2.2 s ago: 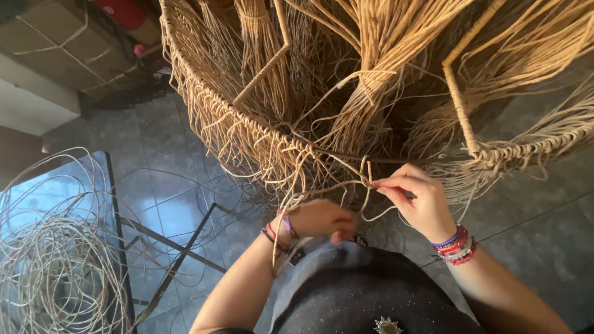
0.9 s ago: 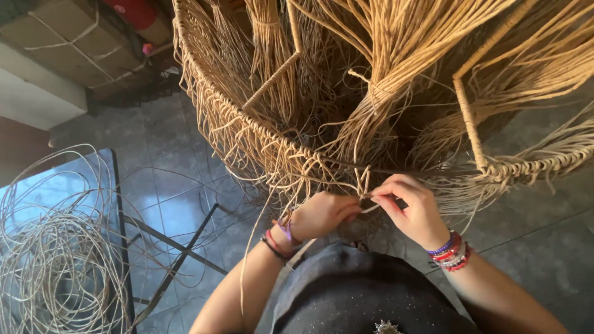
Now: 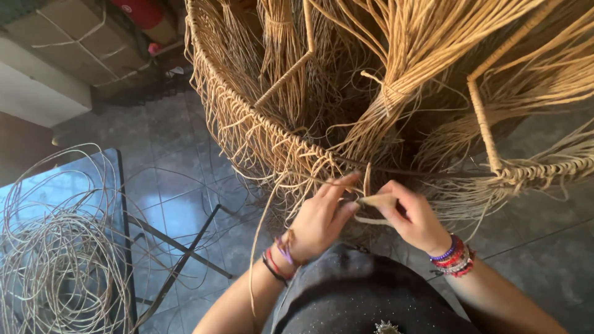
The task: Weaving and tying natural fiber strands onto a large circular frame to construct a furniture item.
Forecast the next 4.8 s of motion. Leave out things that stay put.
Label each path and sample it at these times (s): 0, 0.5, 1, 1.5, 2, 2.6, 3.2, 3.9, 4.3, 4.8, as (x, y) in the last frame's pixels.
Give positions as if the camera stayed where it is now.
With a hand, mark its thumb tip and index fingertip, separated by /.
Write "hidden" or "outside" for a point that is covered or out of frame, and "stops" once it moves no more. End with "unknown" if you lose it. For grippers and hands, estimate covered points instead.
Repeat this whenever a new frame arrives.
tan fiber strand: (364, 200) (366, 184) (367, 182) (357, 176) (335, 177) (326, 177) hidden hidden hidden hidden
tan fiber strand: hidden hidden hidden hidden hidden hidden hidden hidden (37, 271) outside
left hand: (359, 204)/(361, 172) (331, 119)/(333, 153) (325, 95)/(328, 127) (331, 193)/(338, 224) (300, 193)/(313, 220) (289, 225)/(318, 220) (101, 304)/(108, 294) (37, 289)/(49, 281) (26, 291)/(62, 255) outside
right hand: (377, 199)/(371, 201) (372, 198)/(381, 225) (371, 204)/(374, 230) (357, 223)/(361, 216) (374, 179)/(382, 175) (340, 202)/(334, 178) (141, 299)/(116, 293) (104, 254)/(90, 258) (41, 270)/(31, 275) (8, 228)/(20, 220)

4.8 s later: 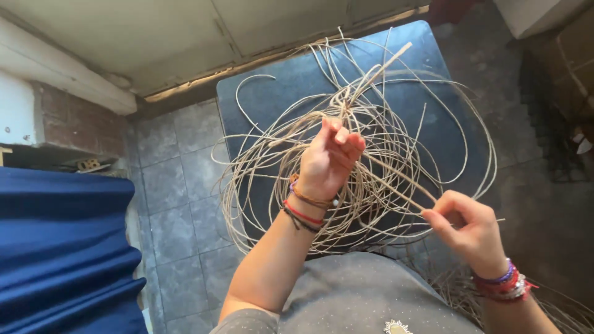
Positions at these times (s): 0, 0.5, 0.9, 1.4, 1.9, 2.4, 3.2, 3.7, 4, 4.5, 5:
tan fiber strand: (390, 176) (412, 179) (418, 164) (419, 167) (416, 174) (402, 178) (405, 186) (404, 250) (391, 313) outside outside
left hand: (325, 119)/(335, 132) (389, 142)/(401, 152) (423, 159)/(432, 183) (419, 153)/(427, 174) (386, 124)/(395, 142) (359, 111)/(373, 121) (396, 143)/(421, 148) (375, 180)/(410, 194) (390, 289)/(429, 308) outside outside
right hand: (426, 214)/(435, 225) (429, 202)/(424, 205) (416, 197)/(418, 188) (422, 194)/(415, 197) (431, 203)/(423, 209) (436, 210)/(430, 222) (431, 200)/(416, 199) (437, 276)/(420, 276) (392, 331)/(381, 318) outside outside

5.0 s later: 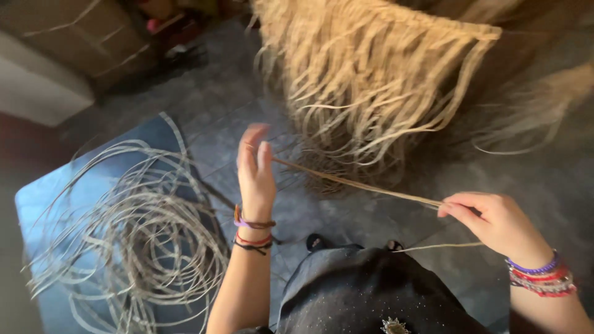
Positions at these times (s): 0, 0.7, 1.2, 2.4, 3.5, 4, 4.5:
tan fiber strand: (371, 188) (491, 198) (517, 194) (500, 150) (548, 14) (526, 55) (556, 62)
left hand: (262, 144)/(266, 129) (451, 210)/(452, 197) (441, 216)/(444, 199) (511, 160)/(498, 145) (546, 96)/(540, 85) (511, 87)/(502, 96) (572, 50)/(563, 44)
right hand: (449, 207)/(442, 217) (566, 208)/(559, 221) (571, 197)/(568, 212) (512, 156)/(488, 148) outside/(593, 13) (553, 78)/(566, 41) (542, 86)/(552, 77)

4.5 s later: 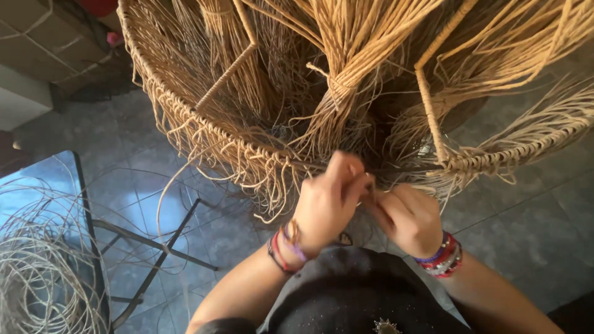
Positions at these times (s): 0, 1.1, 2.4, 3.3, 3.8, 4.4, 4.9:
tan fiber strand: (369, 186) (364, 194) (357, 189) (355, 189) (349, 189) (341, 181) (336, 180)
left hand: (370, 183)/(362, 176) (361, 238)/(371, 218) (360, 236)/(352, 241) (359, 213)/(355, 222) (308, 214)/(304, 207) (289, 129)/(306, 167) (265, 104)/(287, 138)
right hand: (367, 201)/(377, 194) (373, 199)/(368, 194) (373, 194)/(376, 193) (372, 191)/(374, 191) (368, 194)/(362, 204) (348, 188)/(359, 219) (348, 204)/(361, 225)

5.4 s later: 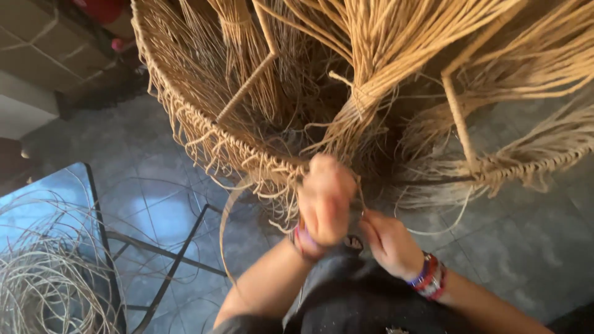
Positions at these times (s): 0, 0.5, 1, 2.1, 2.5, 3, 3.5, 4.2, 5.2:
tan fiber strand: (360, 197) (354, 185) (333, 184) hidden hidden hidden hidden hidden hidden
left hand: (327, 191)/(345, 207) (310, 203)/(326, 237) (273, 196)/(295, 221) (117, 314)/(128, 304) outside (12, 333)/(19, 322) outside (3, 296)/outside outside
right hand: (362, 223)/(364, 233) (372, 189)/(373, 172) (376, 185)/(383, 178) (164, 325)/(134, 317) outside (41, 299)/(42, 297) (6, 300)/(22, 292) outside (7, 267)/(27, 259)

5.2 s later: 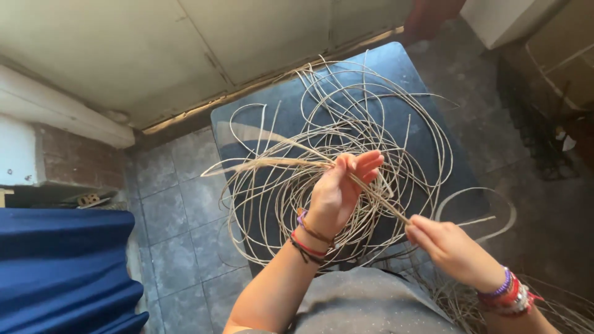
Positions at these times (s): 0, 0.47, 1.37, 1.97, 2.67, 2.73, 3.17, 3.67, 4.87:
tan fiber strand: (376, 197) (384, 194) (388, 197) (392, 184) (379, 253) (378, 262) outside outside outside
left hand: (347, 158)/(357, 175) (324, 154)/(340, 159) (337, 162)/(351, 147) (378, 178)/(402, 166) (374, 240)/(409, 265) (371, 246)/(397, 280) outside outside outside
right hand: (406, 227)/(413, 241) (420, 220)/(412, 233) (424, 205)/(410, 211) (405, 202)/(394, 195) (386, 272)/(372, 281) (387, 280)/(372, 278) outside outside outside

